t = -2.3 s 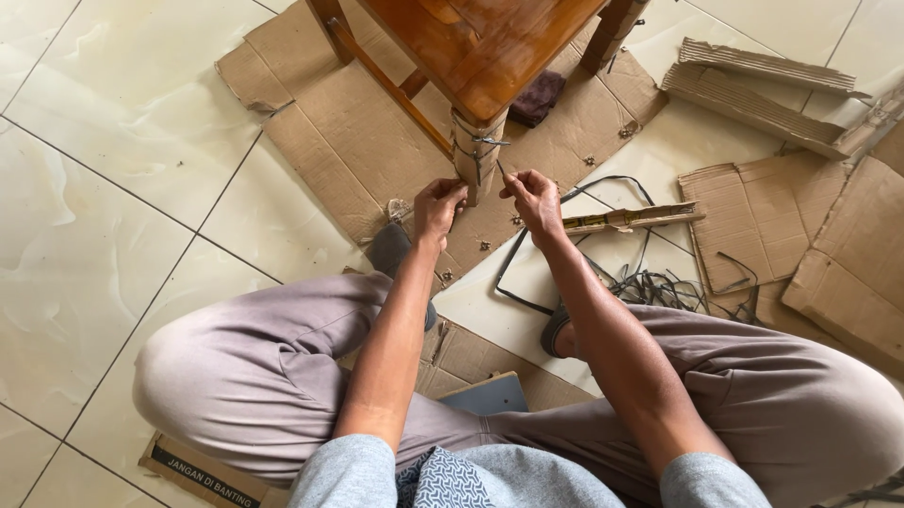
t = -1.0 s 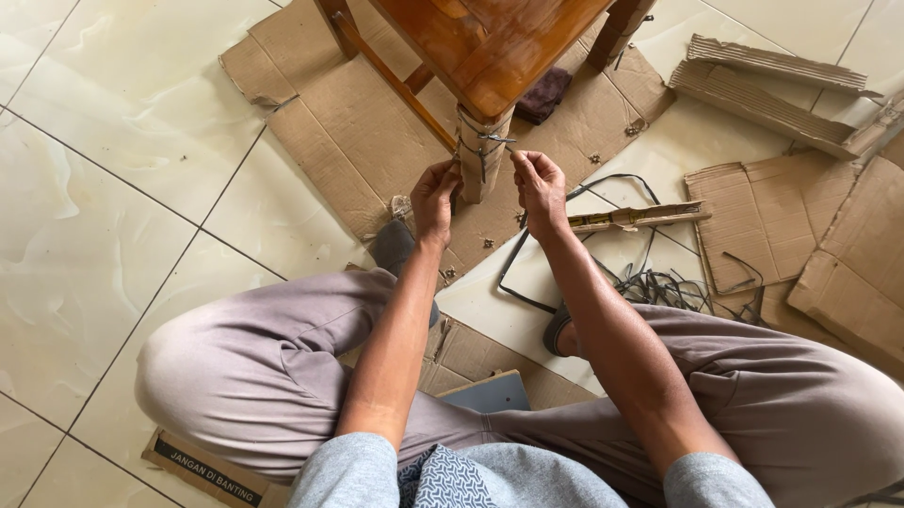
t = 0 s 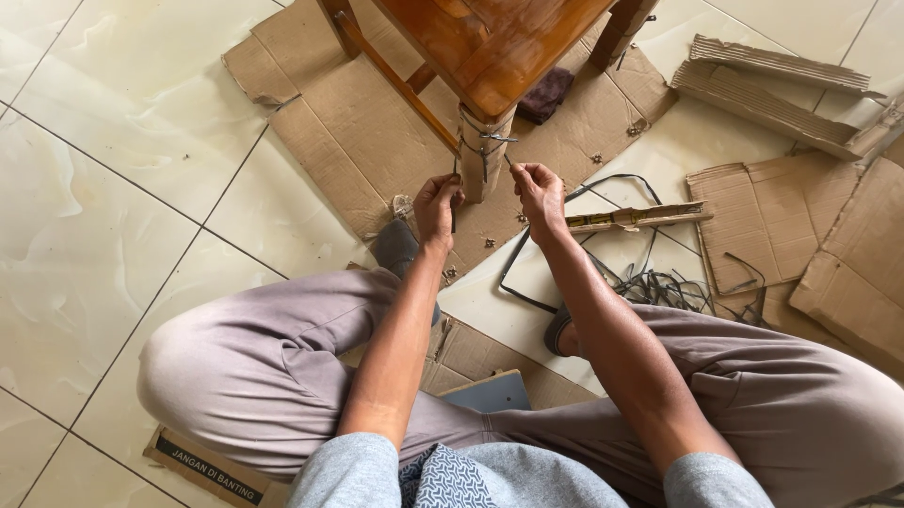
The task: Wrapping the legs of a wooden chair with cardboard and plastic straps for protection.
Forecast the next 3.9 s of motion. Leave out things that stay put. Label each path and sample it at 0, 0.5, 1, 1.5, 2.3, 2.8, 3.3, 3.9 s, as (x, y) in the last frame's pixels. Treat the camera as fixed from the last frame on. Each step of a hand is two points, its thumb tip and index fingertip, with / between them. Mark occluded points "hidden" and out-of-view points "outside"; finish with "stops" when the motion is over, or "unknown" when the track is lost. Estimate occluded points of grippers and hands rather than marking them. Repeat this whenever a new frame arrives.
black plastic strap: (506, 158) (486, 192) (485, 183) (486, 182) (477, 189) (471, 193) (473, 187) (476, 181)
left hand: (457, 181)/(454, 178) (479, 187)/(475, 188) (483, 189)/(477, 190) (486, 191)/(480, 187) (469, 207)/(470, 195) (459, 216)/(465, 205) (453, 172)/(467, 185) (471, 186)/(469, 187)
right hand: (515, 166)/(515, 169) (500, 183)/(498, 187) (485, 190)/(486, 188) (488, 189)/(485, 192) (481, 196)/(488, 196) (480, 197)/(474, 191) stops

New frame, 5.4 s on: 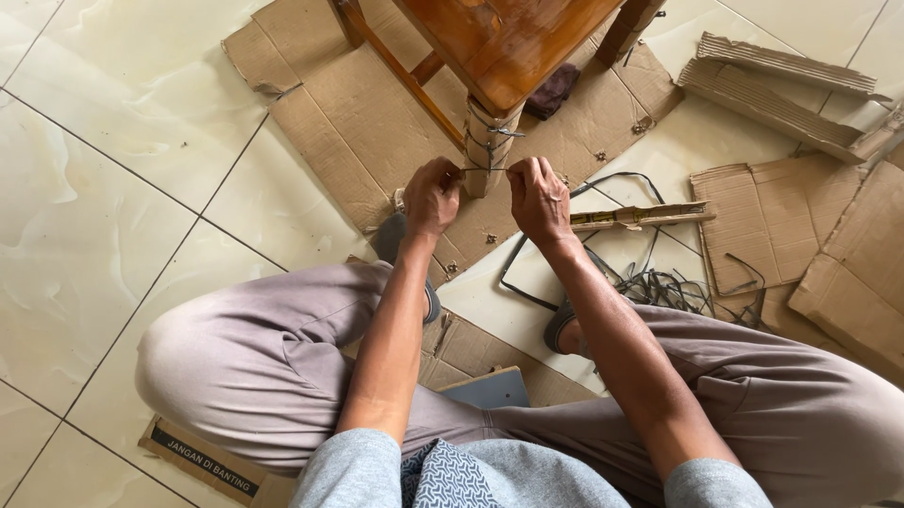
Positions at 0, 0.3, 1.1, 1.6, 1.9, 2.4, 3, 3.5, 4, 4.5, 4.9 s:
left hand: (464, 177)/(461, 176) (468, 183)/(475, 177) (466, 178)/(477, 175) (467, 192)/(473, 187) (472, 199)/(475, 193) (484, 176)/(478, 179) (480, 171)/(475, 174) (485, 171)/(478, 175) (487, 176)/(479, 171) (478, 166)/(475, 161) (479, 165)/(476, 163)
right hand: (510, 172)/(515, 172) (510, 179)/(503, 173) (509, 177)/(499, 174) (491, 191)/(488, 179) (487, 191)/(482, 187) (484, 186)/(484, 184) (487, 180)/(486, 177) (484, 180)/(485, 174) (482, 183)/(481, 174) (485, 188)/(487, 185) (486, 194)/(488, 194)

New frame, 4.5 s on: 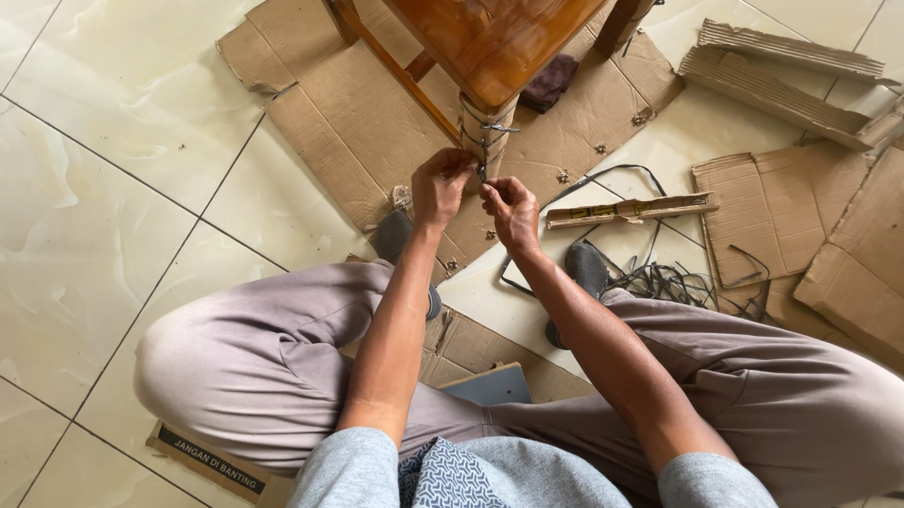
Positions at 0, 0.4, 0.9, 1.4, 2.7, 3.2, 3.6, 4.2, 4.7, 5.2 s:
black plastic strap: (482, 169) (483, 170) (490, 166) (497, 175) stops
black plastic strap: hidden hidden hidden hidden (525, 213) (517, 220) (492, 214) (490, 218) (492, 220) (499, 213)
left hand: (476, 165)/(472, 160) (476, 163)/(473, 162) (491, 169)/(486, 165) (484, 175)/(475, 171) (525, 219)/(520, 221) (500, 205)/(499, 210) (457, 191)/(457, 199) (448, 194)/(448, 197) (515, 228)/(510, 239) (519, 228)/(514, 232)
right hand: (483, 186)/(486, 183) (485, 192)/(487, 192) (481, 200)/(482, 198) (503, 212)/(505, 212) (535, 233)/(533, 230) (544, 235)/(546, 238) (552, 248)/(555, 250) (559, 247)/(559, 249) (541, 241)/(544, 254) (536, 255)/(537, 248)

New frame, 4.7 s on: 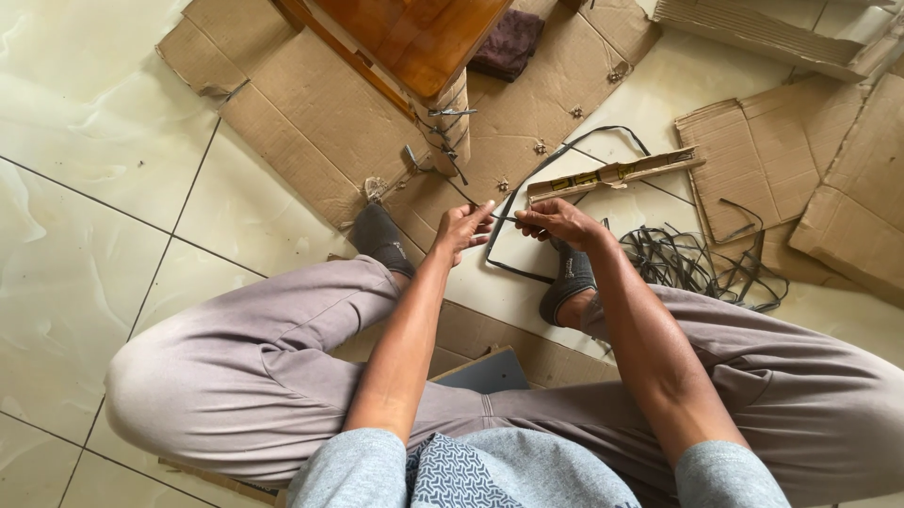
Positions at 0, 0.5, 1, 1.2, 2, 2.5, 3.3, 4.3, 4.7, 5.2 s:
black plastic strap: (466, 198) (472, 189) (476, 196) (477, 197) (502, 205) (497, 205) (512, 189) (476, 158) (474, 157) (434, 150)
left hand: (491, 203)/(488, 214) (495, 203)/(491, 206) (482, 194)/(485, 194) (482, 198)/(481, 195) (502, 228)/(500, 221) (497, 208)/(502, 200) (475, 194)/(473, 189) (437, 162)/(429, 144) (433, 165)/(420, 140) (420, 158)/(419, 154)
right hand: (518, 214)/(523, 227) (514, 229)/(515, 221) (513, 234)/(517, 236) (517, 234)/(520, 240) (506, 210)/(509, 212) (498, 225)/(501, 223) (514, 192)/(515, 199) (481, 154)/(481, 153) (480, 153)/(479, 157) (485, 142)/(491, 145)

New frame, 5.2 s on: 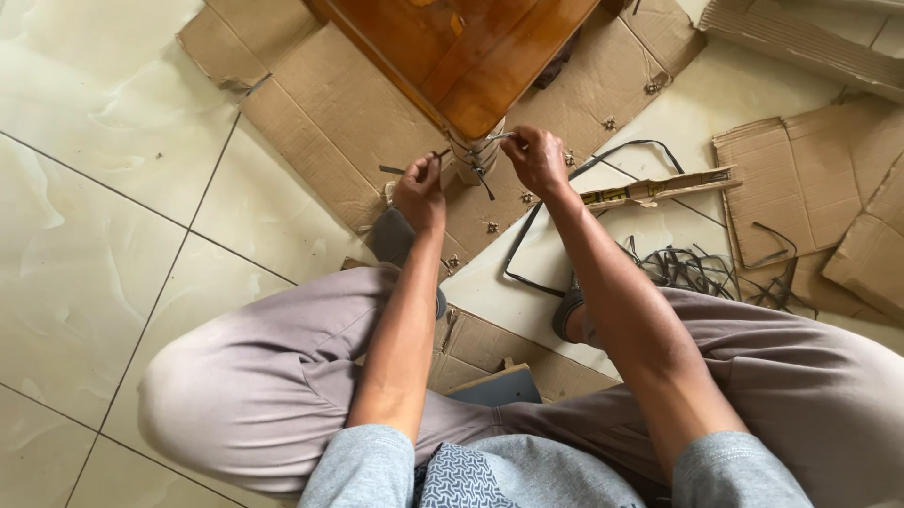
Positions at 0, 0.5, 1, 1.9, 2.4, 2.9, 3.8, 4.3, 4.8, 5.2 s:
black plastic strap: (449, 151) (495, 150) (485, 182) (488, 182) (483, 184) (473, 185) (482, 178) (479, 184) (478, 168) (484, 169)
left hand: (436, 160)/(434, 156) (463, 175)/(457, 175) (478, 179)/(476, 184) (487, 183)/(485, 185) (480, 203)/(477, 193) (469, 192)/(467, 188) (477, 186)/(474, 180) (474, 187)/(472, 184) (461, 174)/(457, 175) (463, 179)/(464, 177)
right hand: (502, 144)/(508, 148) (502, 168)/(503, 173) (492, 195)/(492, 202) (488, 200)/(492, 191) (483, 192)/(483, 184) (476, 190)/(480, 188) (485, 186)/(484, 182) (484, 192)/(481, 181) (499, 170)/(504, 170) (502, 174)/(505, 172)

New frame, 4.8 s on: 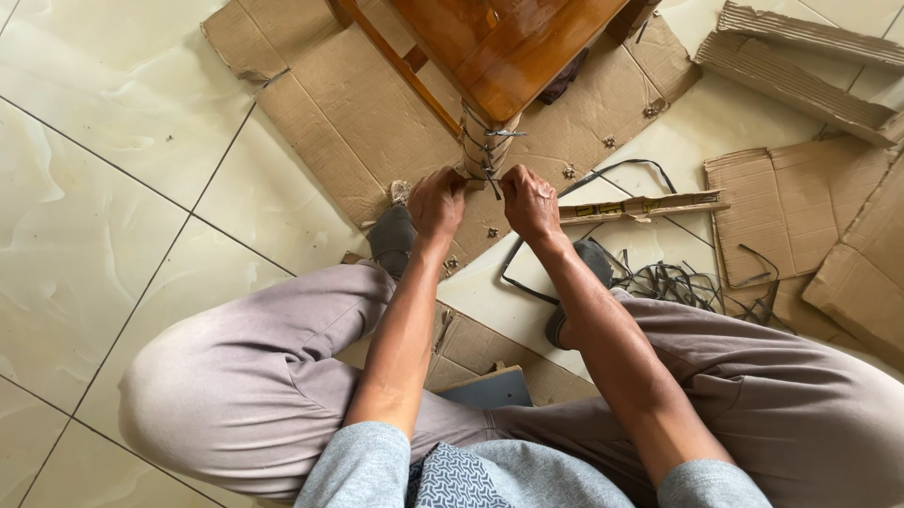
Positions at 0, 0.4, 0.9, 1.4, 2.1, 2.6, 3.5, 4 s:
left hand: (465, 184)/(461, 185) (465, 189)/(466, 187) (476, 195)/(485, 190) (472, 186)/(475, 181) (490, 191)/(489, 186) (482, 204)/(486, 198) (475, 203)/(477, 194) (476, 199)/(481, 195)
right hand: (502, 183)/(507, 183) (504, 187)/(508, 185) (503, 188)/(489, 191) (505, 183)/(492, 183) (488, 201)/(488, 205) (482, 191)/(492, 187) (486, 194)/(492, 194) (484, 193)/(485, 190)

